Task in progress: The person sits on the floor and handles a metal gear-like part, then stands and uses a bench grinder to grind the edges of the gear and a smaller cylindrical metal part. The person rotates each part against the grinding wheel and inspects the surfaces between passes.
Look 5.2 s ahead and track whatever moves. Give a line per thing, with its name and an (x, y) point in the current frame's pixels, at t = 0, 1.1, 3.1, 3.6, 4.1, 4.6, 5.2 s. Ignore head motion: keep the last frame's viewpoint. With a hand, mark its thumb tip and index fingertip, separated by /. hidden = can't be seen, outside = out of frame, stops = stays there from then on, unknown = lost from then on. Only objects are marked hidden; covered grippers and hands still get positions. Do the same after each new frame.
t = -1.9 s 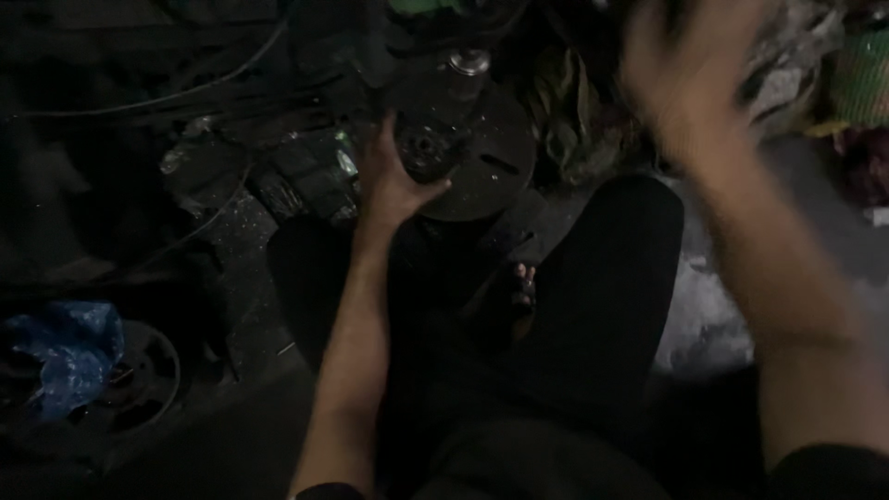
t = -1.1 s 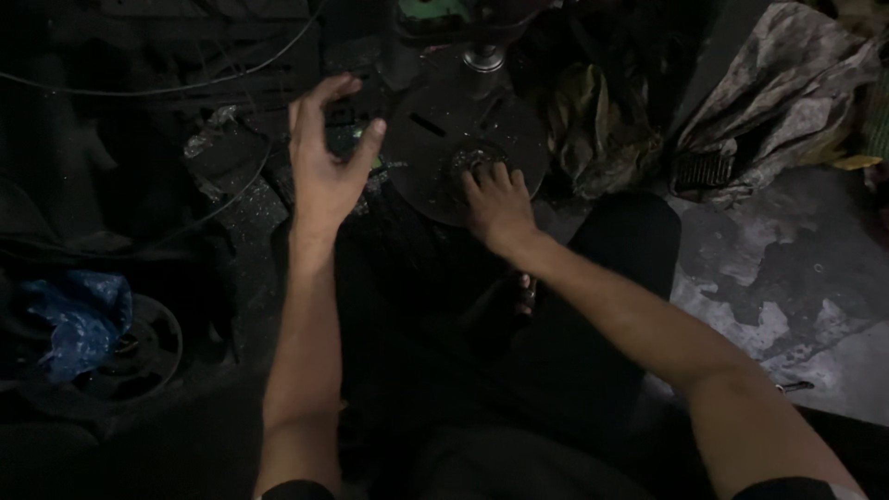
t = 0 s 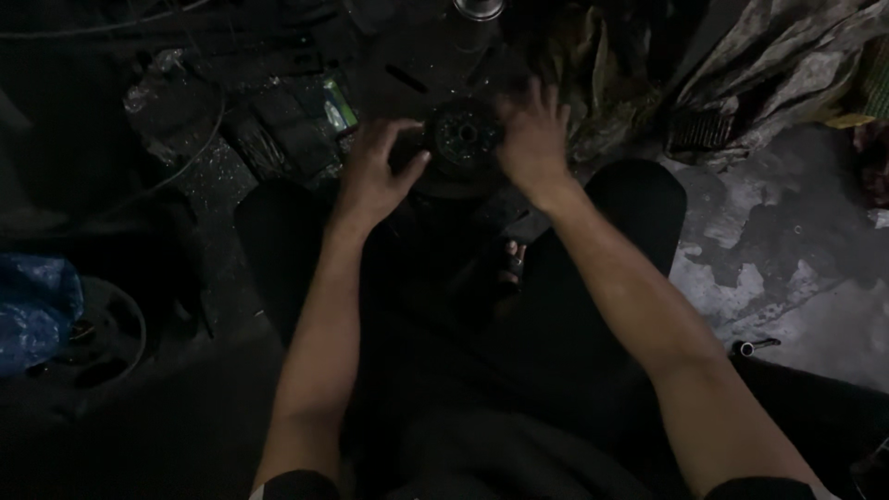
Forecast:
left hand: (428, 156)/(415, 123) (406, 152)/(395, 121) unknown
right hand: (509, 143)/(494, 93) (468, 115)/(500, 98) unknown

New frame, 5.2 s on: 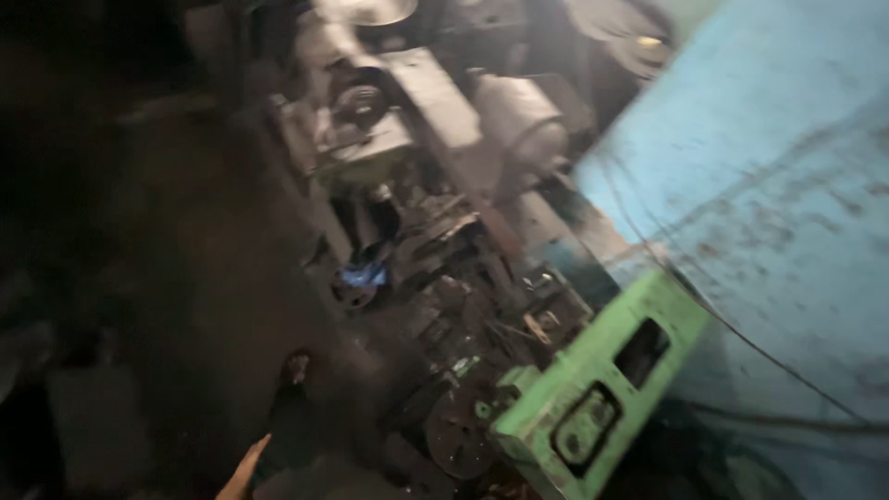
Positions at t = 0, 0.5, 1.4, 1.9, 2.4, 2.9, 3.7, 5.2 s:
round metal gear: hidden hidden (304, 258) (201, 88) outside outside (242, 69) (268, 60)
left hand: (279, 445)/(267, 439) (167, 408)/(167, 416) (92, 333)/(90, 345) (85, 102)/(83, 118) outside/(172, 4) outside (245, 68)/(270, 93) (273, 58)/(290, 84)

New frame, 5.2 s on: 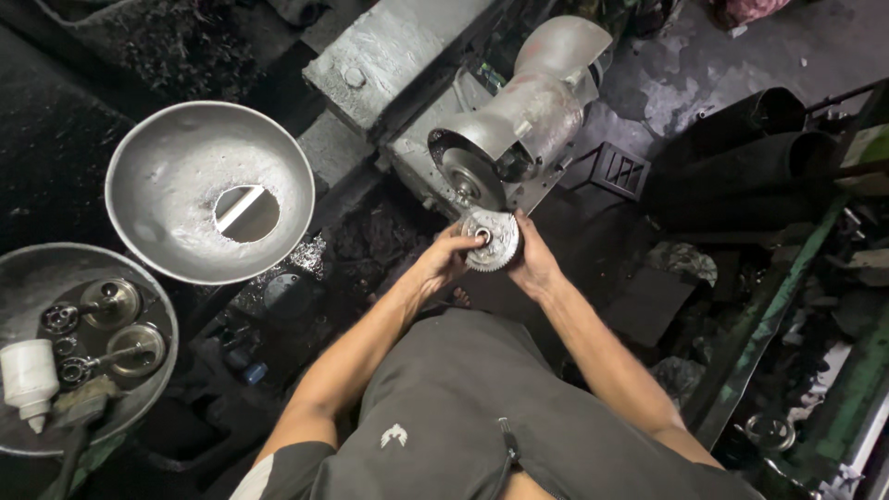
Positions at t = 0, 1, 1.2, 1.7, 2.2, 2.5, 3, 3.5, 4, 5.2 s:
round metal gear: (489, 240) (505, 229) (484, 227) (509, 233) (491, 230) (508, 229) (495, 233) (519, 233) (519, 231) (483, 252)
left hand: (487, 234)/(495, 209) (503, 219)/(511, 204) (483, 220)/(490, 202) (507, 241)/(510, 215) (498, 237)/(496, 206) (506, 224)/(506, 204) (496, 232)/(496, 208) (512, 229)/(523, 205) (511, 227)/(526, 203) (475, 251)/(486, 230)
right hand: (515, 194)/(481, 199) (527, 177)/(495, 180) (506, 175)/(466, 179) (541, 193)/(505, 196) (519, 184)/(484, 183) (533, 186)/(502, 184) (520, 189)/(488, 189) (546, 218)/(525, 205) (540, 216)/(525, 204) (509, 231)/(484, 227)

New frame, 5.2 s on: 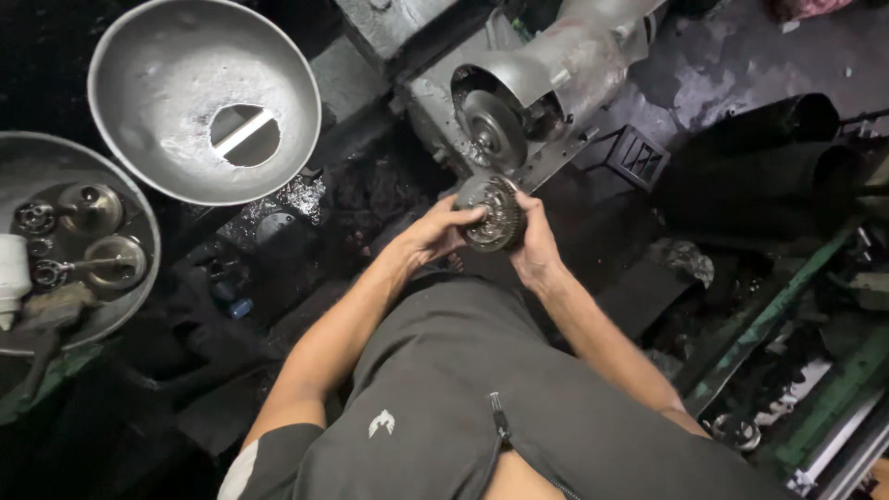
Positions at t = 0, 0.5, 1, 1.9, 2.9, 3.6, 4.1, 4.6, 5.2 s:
round metal gear: (490, 214) (522, 203) (514, 199) (490, 214) (510, 188) (506, 193) (519, 181) (504, 207) (524, 183)
left hand: (482, 211)/(497, 192) (519, 192)/(536, 181) (508, 188)/(526, 178) (492, 209)/(501, 185) (508, 170)/(521, 158) (509, 181)/(520, 160) (522, 165)/(530, 148) (504, 208)/(508, 175) (521, 172)/(533, 166)
right hand: (521, 195)/(495, 187) (559, 174)/(531, 168) (543, 163)/(517, 164) (519, 173)/(489, 174) (539, 147)/(499, 148) (539, 155)/(500, 153) (551, 140)/(515, 134) (540, 176)/(506, 174) (560, 155)/(529, 144)

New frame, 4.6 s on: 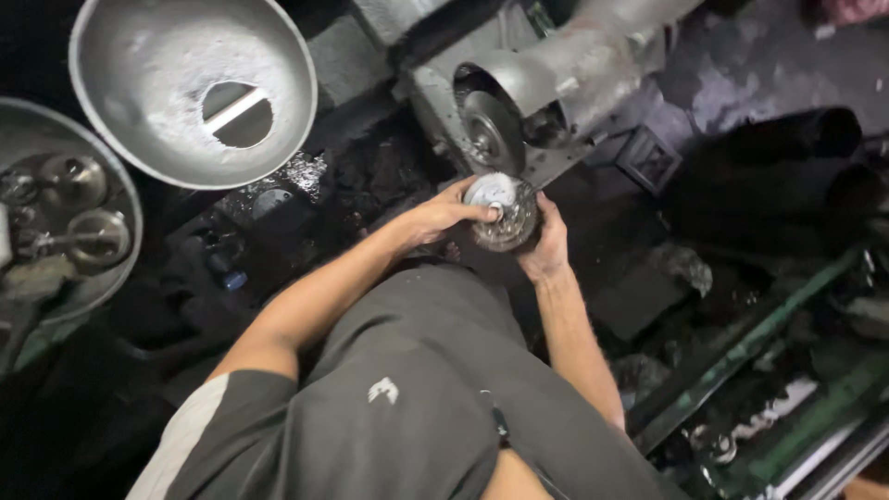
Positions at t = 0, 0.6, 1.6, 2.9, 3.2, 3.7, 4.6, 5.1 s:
round metal gear: (500, 212) (522, 191) (518, 191) (529, 213) (528, 195) (520, 199) (522, 203) (511, 199)
left hand: (499, 214)/(508, 178) (519, 180)/(533, 174) (515, 179)/(526, 160) (518, 214)/(530, 193) (516, 183)/(534, 176) (514, 190)/(528, 180) (516, 203)/(526, 175) (505, 196)/(516, 172)
right hand: (540, 185)/(506, 179) (561, 167)/(531, 152) (552, 146)/(516, 136) (571, 187)/(540, 183) (564, 169)/(539, 156) (560, 164)/(523, 159) (565, 168)/(528, 159) (553, 165)/(516, 159)

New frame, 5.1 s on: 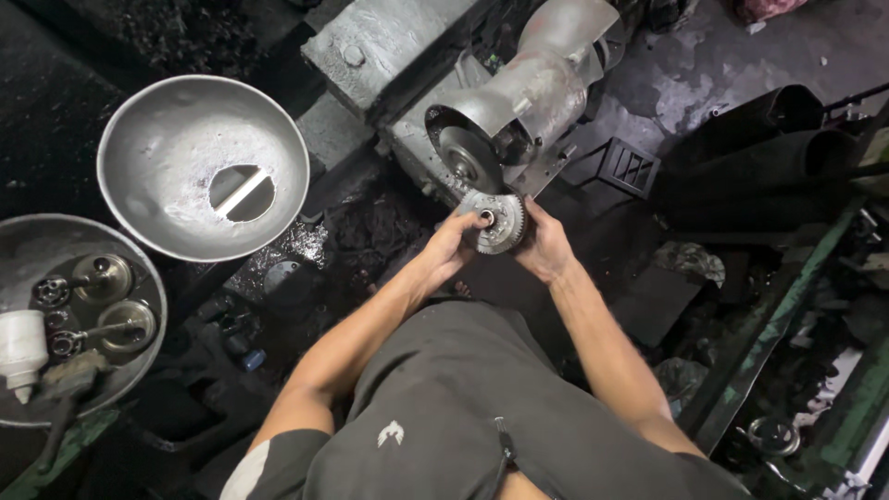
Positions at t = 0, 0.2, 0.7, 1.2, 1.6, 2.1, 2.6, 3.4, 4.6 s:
round metal gear: (495, 221) (516, 218) (480, 219) (496, 242) (509, 212) (499, 225) (492, 218) (505, 220) (519, 211)
left hand: (489, 220)/(494, 197) (507, 220)/(509, 196) (475, 220)/(479, 199) (485, 246)/(496, 214) (498, 203)/(508, 187) (494, 222)/(503, 200) (489, 211)/(500, 200) (500, 215)/(508, 197) (506, 211)/(515, 202)
right hand: (524, 182)/(490, 184) (551, 188)/(517, 184) (508, 181)/(471, 184) (530, 208)/(497, 209) (531, 167)/(500, 172) (527, 182)/(494, 188) (516, 167)/(481, 177) (532, 178)/(493, 180) (554, 181)/(519, 174)

